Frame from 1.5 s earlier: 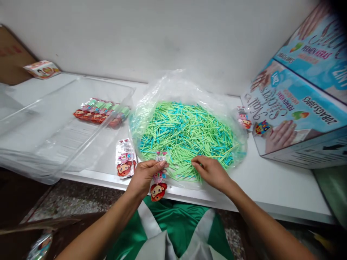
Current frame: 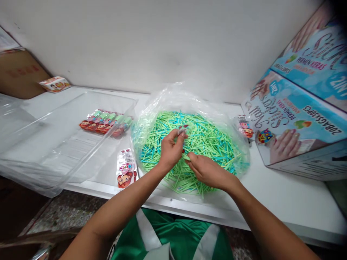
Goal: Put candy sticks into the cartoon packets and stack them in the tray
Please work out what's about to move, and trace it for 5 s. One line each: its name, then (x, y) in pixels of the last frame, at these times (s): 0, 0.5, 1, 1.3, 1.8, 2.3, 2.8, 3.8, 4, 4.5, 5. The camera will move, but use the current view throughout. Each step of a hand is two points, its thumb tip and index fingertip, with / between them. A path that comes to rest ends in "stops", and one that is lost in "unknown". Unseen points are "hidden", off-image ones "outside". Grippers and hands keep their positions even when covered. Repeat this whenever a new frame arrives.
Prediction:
cartoon girl candy packet: (181, 139) (177, 142) (180, 155) (180, 157) (176, 176) (173, 179) (175, 169) (181, 176) (170, 190) (174, 194) (176, 197)
bunch of green candy sticks: (187, 156) (191, 151) (181, 163) (184, 169) (192, 161) (192, 162) (188, 167) (183, 167) (176, 160) (180, 163) (181, 164)
left hand: (185, 133)/(187, 134) (181, 139)/(182, 139) (184, 151)/(184, 154) (182, 152)/(183, 155) (184, 160)/(183, 163) (185, 168)/(186, 168) (183, 169)/(183, 164) (186, 176)/(187, 179) (180, 168)/(182, 175) (184, 171)/(183, 175) (186, 172)/(186, 176)
right hand: (188, 162)/(189, 166) (186, 153)/(178, 151) (188, 171)/(188, 175) (194, 175)/(196, 178) (196, 168)/(200, 172) (195, 169)/(201, 173) (194, 175)/(201, 178) (190, 171)/(184, 168) (186, 161)/(183, 153) (186, 164)/(186, 167) (187, 164)/(184, 162)

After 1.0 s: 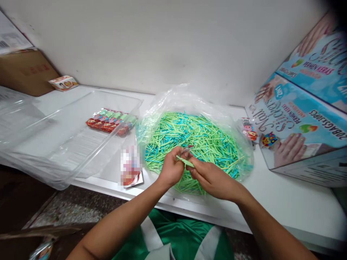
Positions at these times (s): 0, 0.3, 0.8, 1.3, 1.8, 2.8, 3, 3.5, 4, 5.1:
cartoon girl candy packet: (184, 155) (185, 156) (181, 175) (178, 177) (179, 168) (185, 175) (174, 188) (178, 192) (181, 195) (182, 198)
bunch of green candy sticks: (185, 162) (189, 168) (197, 161) (196, 162) (193, 166) (188, 166) (181, 159) (185, 162) (186, 163) (190, 178)
left hand: (189, 150)/(189, 153) (188, 151)/(188, 154) (189, 159)/(188, 162) (190, 167)/(190, 167) (187, 168)/(188, 163) (191, 175)/(191, 178) (185, 166)/(187, 174) (189, 170)/(187, 174) (191, 171)/(190, 175) (192, 174)/(194, 178)
right hand: (192, 170)/(193, 174) (199, 174)/(201, 178) (201, 167)/(204, 171) (200, 168)/(206, 172) (199, 173)/(206, 177) (195, 170)/(189, 167) (191, 160)/(188, 152) (191, 163)/(190, 166) (191, 163)/(188, 161) (190, 164)/(188, 163)

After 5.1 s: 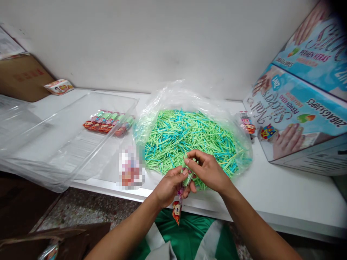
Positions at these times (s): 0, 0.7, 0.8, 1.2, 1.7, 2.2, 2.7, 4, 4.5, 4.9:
cartoon girl candy packet: (179, 195) (176, 194) (168, 188) (162, 193) (167, 196) (169, 194) (163, 171) (112, 119) hidden hidden
bunch of green candy sticks: (187, 174) (184, 168) (169, 161) (162, 164) (169, 167) (172, 170) (164, 170) hidden hidden hidden
left hand: (188, 170)/(192, 174) (183, 170)/(186, 173) (172, 166)/(173, 168) (169, 173)/(163, 171) (177, 175)/(171, 172) (183, 178)/(177, 172) (171, 179)/(167, 156) (122, 126)/(121, 124) (96, 105)/(94, 104) (128, 162)/(120, 165)
right hand: (187, 161)/(185, 160) (189, 159)/(185, 158) (193, 157)/(191, 157) (187, 167)/(189, 169) (191, 154)/(189, 153) (180, 159)/(178, 158) (181, 164)/(177, 165) (201, 143)/(200, 141) (185, 155)/(185, 151) (182, 166)/(181, 165)

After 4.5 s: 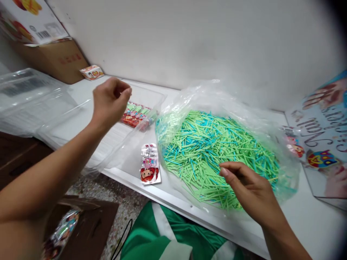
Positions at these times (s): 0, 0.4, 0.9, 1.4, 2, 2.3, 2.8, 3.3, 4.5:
cartoon girl candy packet: (150, 164) (150, 164) (145, 162) (185, 186) (144, 163) (177, 184) (189, 201) (191, 197) (213, 150)
left hand: (133, 99)/(129, 97) (149, 159)/(140, 160) (139, 158)/(139, 158) (183, 176)/(182, 172) (140, 155)/(140, 151) (171, 177)/(173, 169) (199, 186)/(197, 186) (200, 178)/(200, 179) (219, 146)/(218, 144)
right hand: (222, 172)/(220, 167) (219, 186)/(215, 182) (225, 193)/(218, 188) (190, 188)/(188, 190) (199, 187)/(194, 189) (188, 195)/(185, 191) (218, 176)/(217, 177) (214, 175)/(214, 175) (231, 158)/(220, 159)

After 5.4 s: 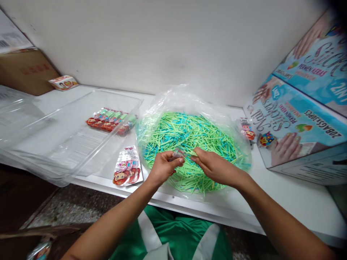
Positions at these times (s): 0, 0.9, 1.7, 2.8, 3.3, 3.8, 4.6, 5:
cartoon girl candy packet: (177, 156) (186, 169) (174, 189) (175, 192) (175, 193) (175, 194) (174, 193) (173, 192)
bunch of green candy sticks: (190, 154) (187, 165) (181, 159) (185, 162) (186, 164) (187, 166) stops
left hand: (185, 159)/(183, 160) (190, 171)/(190, 173) (185, 166)/(184, 174) (187, 168)/(186, 175) (187, 169)/(187, 176) (187, 171)/(187, 177) stops
right hand: (192, 160)/(197, 163) (196, 172)/(181, 157) (188, 159)/(186, 160) (189, 162)/(186, 160) (188, 162)/(186, 160) (189, 163)/(188, 165) (191, 164)/(189, 165) (197, 147)/(194, 150)

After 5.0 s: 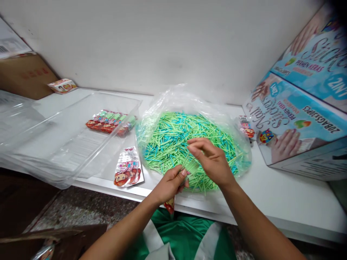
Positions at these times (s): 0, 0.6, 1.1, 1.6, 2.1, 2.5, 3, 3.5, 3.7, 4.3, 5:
cartoon girl candy packet: (173, 191) (174, 167) (170, 158) (101, 108) (113, 119) (117, 123) hidden hidden hidden hidden hidden
cartoon girl candy packet: (124, 168) (124, 168) (124, 168) (124, 168) (124, 168) (124, 168) (124, 168) (124, 168) (119, 170) (157, 190) (165, 186)
bunch of green candy sticks: (190, 166) (172, 156) (172, 155) (101, 97) (118, 115) (122, 118) hidden hidden hidden hidden hidden
single green candy stick: hidden (197, 161) (198, 152) (209, 138) (207, 138) (203, 137) (179, 150) (189, 171) (197, 172) (182, 190) hidden
left hand: (187, 170)/(187, 178) (177, 164)/(175, 150) (174, 168)/(171, 151) (103, 110)/(97, 101) (115, 119)/(113, 112) (121, 122)/(121, 117) (107, 117)/(110, 115) (126, 161)/(121, 165) (121, 162)/(118, 164) (161, 173)/(164, 176) (167, 168)/(169, 170)
right hand: (196, 146)/(193, 148) (184, 161)/(182, 164) (185, 152)/(183, 155) (195, 140)/(195, 143) (194, 140)/(197, 143) (190, 140)/(194, 142) (173, 153)/(171, 155) (178, 173)/(177, 176) (187, 173)/(185, 175) (173, 191)/(173, 196) (185, 166)/(188, 166)

